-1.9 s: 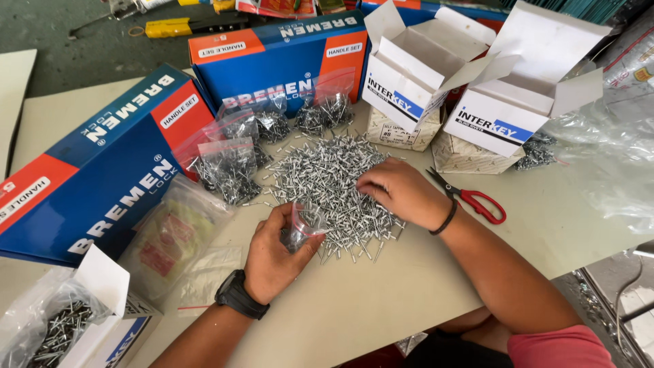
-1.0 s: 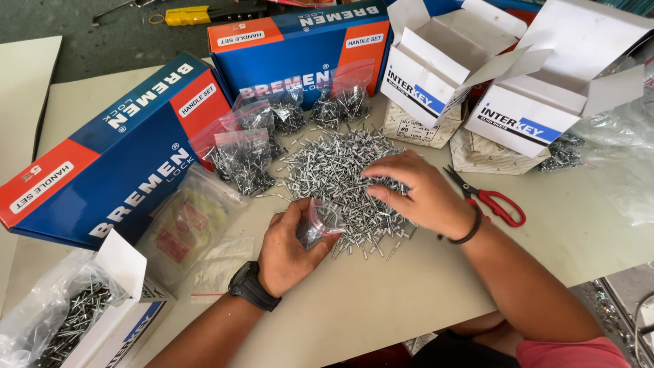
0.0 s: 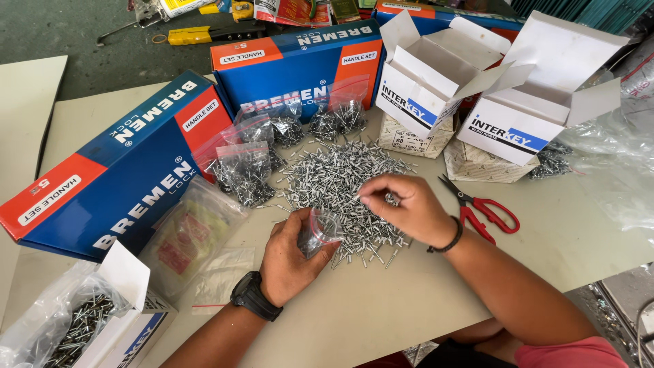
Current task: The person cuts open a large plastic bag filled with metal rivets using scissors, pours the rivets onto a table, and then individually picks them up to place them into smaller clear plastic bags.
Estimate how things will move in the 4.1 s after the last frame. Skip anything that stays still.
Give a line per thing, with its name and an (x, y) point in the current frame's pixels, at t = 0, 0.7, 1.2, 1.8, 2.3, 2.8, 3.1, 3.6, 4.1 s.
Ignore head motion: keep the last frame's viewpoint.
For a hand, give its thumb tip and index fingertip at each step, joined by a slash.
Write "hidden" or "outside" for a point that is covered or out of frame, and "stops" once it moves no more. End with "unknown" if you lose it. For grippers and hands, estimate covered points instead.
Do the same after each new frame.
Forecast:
right hand: (364, 201)/(357, 195) (358, 211)/(355, 205) (369, 182)/(361, 176) (324, 233)/(302, 207) (355, 208)/(357, 192) (365, 182)/(363, 176) (343, 209)/(332, 197) (356, 201)/(353, 199) (355, 203)/(350, 198)

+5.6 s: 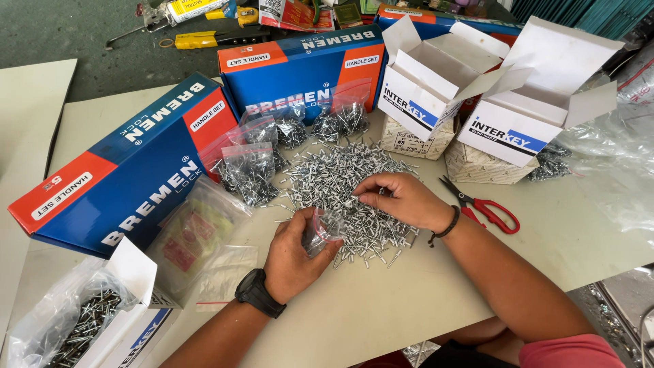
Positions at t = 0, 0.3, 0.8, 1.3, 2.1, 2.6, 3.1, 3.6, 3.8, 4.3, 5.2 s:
right hand: (361, 196)/(354, 193) (360, 199)/(353, 191) (352, 209)/(340, 189) (356, 212)/(358, 208) (350, 199)/(337, 187) (356, 210)/(355, 208) (353, 199)/(349, 192) (345, 223)/(346, 216) (354, 206)/(348, 201) (362, 189)/(358, 187) (373, 201)/(370, 186)

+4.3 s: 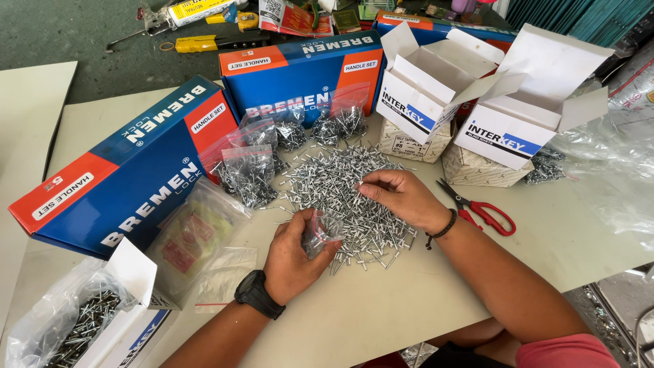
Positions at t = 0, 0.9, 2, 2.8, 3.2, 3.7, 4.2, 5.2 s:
right hand: (361, 191)/(356, 189) (371, 203)/(368, 188) (358, 196)/(350, 196) (347, 219)/(333, 196) (356, 218)/(350, 210) (365, 185)/(358, 183) (348, 219)/(342, 199) (351, 206)/(340, 197)

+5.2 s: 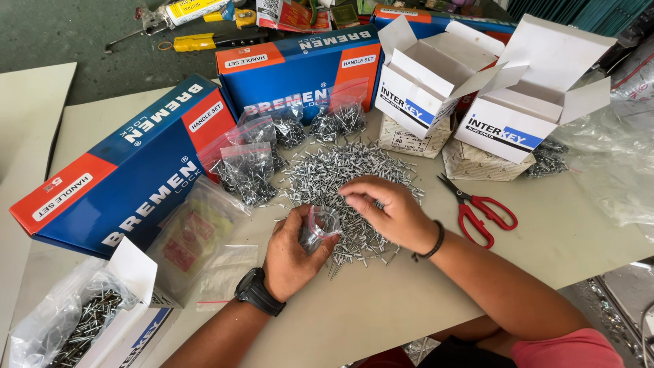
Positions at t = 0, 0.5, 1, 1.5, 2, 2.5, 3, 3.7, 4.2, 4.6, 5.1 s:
right hand: (349, 203)/(338, 194) (355, 196)/(348, 194) (355, 195)/(346, 183) (344, 221)/(345, 215) (354, 194)/(350, 193) (352, 205)/(352, 199) (340, 217)/(328, 207) (351, 205)/(349, 203) (366, 181)/(363, 172) (343, 206)/(332, 198) (354, 200)/(354, 197)

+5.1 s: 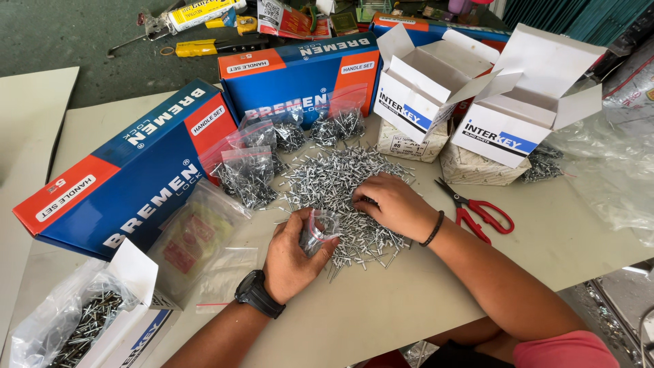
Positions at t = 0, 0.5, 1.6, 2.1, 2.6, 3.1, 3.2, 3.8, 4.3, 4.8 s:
left hand: (335, 241)/(316, 213) (337, 241)/(316, 215) (340, 251)/(311, 204) (333, 246)/(298, 190) (336, 243)/(295, 192) (340, 246)/(318, 224) (340, 246)/(317, 226) (339, 245)/(317, 220) stops
right hand: (353, 203)/(353, 199) (342, 208)/(337, 199) (358, 198)/(350, 194) (360, 189)/(355, 182) (354, 207)/(355, 189) (360, 193)/(353, 188) (362, 189)/(354, 183) (368, 208)/(365, 192) (360, 191)/(357, 188) (353, 200)/(346, 189)

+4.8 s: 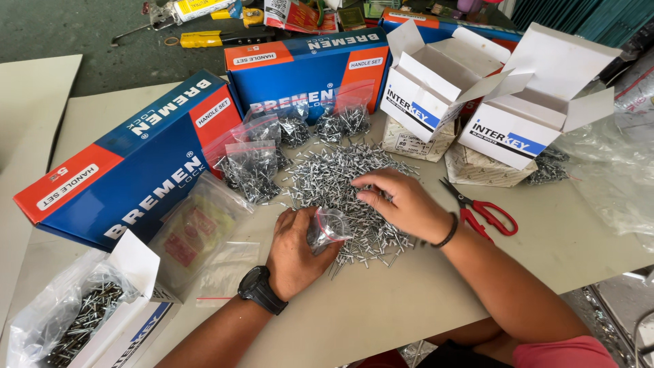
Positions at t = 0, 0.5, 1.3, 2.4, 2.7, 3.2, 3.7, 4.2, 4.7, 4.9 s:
right hand: (359, 198)/(352, 186) (365, 197)/(363, 197) (359, 202)/(354, 186) (379, 174)/(374, 167) (399, 171)/(394, 169) (368, 195)/(369, 179) (357, 205)/(359, 198) (357, 200)/(355, 198) (363, 188)/(360, 185) (372, 177)/(369, 172)

